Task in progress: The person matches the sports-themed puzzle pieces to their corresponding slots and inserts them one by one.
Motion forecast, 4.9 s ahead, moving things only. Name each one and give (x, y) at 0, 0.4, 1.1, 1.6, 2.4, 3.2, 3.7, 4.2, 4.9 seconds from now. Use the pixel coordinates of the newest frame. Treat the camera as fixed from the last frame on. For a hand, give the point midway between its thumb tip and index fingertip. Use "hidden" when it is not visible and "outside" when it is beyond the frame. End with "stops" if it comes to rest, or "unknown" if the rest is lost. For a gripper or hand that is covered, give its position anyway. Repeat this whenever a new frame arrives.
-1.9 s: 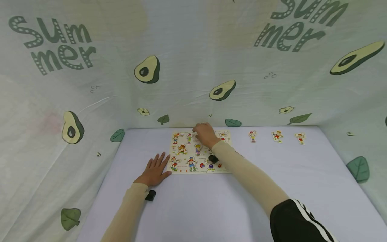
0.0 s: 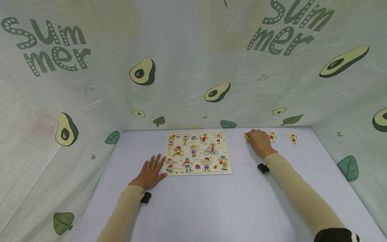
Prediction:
puzzle piece of child in pale outfit: (247, 137) (247, 137) (247, 137) (246, 137) (233, 138) (216, 139) (202, 138) (193, 139) (185, 140)
right hand: (251, 139) (250, 137) (250, 138) (249, 137) (234, 138) (216, 139) (202, 139) (192, 139) (185, 139)

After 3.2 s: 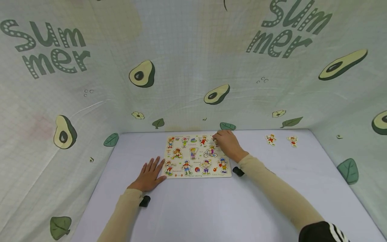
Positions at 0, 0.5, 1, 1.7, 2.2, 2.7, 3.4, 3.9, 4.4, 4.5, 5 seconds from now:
puzzle piece of child in pale outfit: (216, 141) (202, 140) (192, 141) (184, 142) stops
right hand: (216, 141) (202, 141) (191, 141) (184, 142) (183, 142) (184, 142) (189, 142) (208, 139) (235, 139) (241, 139) (261, 142)

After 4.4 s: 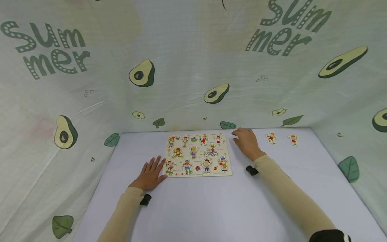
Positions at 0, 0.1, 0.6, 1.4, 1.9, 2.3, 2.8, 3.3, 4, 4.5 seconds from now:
puzzle piece of running child in red: (272, 138) (272, 138) (271, 138) (270, 138) (271, 138) (271, 138) (264, 139) (250, 138) (236, 138) (222, 139)
right hand: (235, 138) (241, 138) (261, 140) (274, 139) (276, 137) (276, 136) (269, 137) (255, 137) (239, 137) (224, 136)

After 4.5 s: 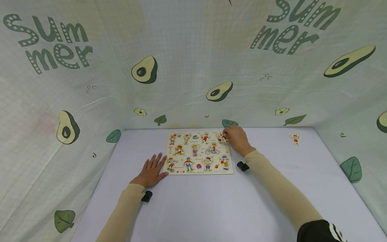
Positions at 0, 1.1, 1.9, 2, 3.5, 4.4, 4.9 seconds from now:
puzzle piece of running child in red: (224, 137) (205, 137) stops
right hand: (226, 135) (207, 135) (206, 136) (206, 136) (274, 139) (298, 142) (302, 142)

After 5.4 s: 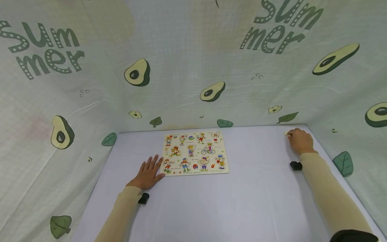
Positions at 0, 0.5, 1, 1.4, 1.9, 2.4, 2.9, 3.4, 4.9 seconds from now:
puzzle piece of child with raised arms: (289, 136) (289, 136) (278, 135) (262, 132) (243, 132) (231, 132) (224, 134) (219, 135) (214, 136)
right hand: (294, 136) (294, 136) (283, 134) (266, 132) (245, 132) (232, 133) (225, 134) (220, 135) (215, 136)

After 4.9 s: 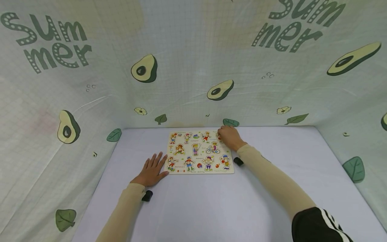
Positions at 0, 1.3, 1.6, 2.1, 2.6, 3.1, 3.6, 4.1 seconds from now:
right hand: (221, 136) (222, 137) (226, 138) (236, 139) (248, 143) (261, 149) (276, 151) unknown

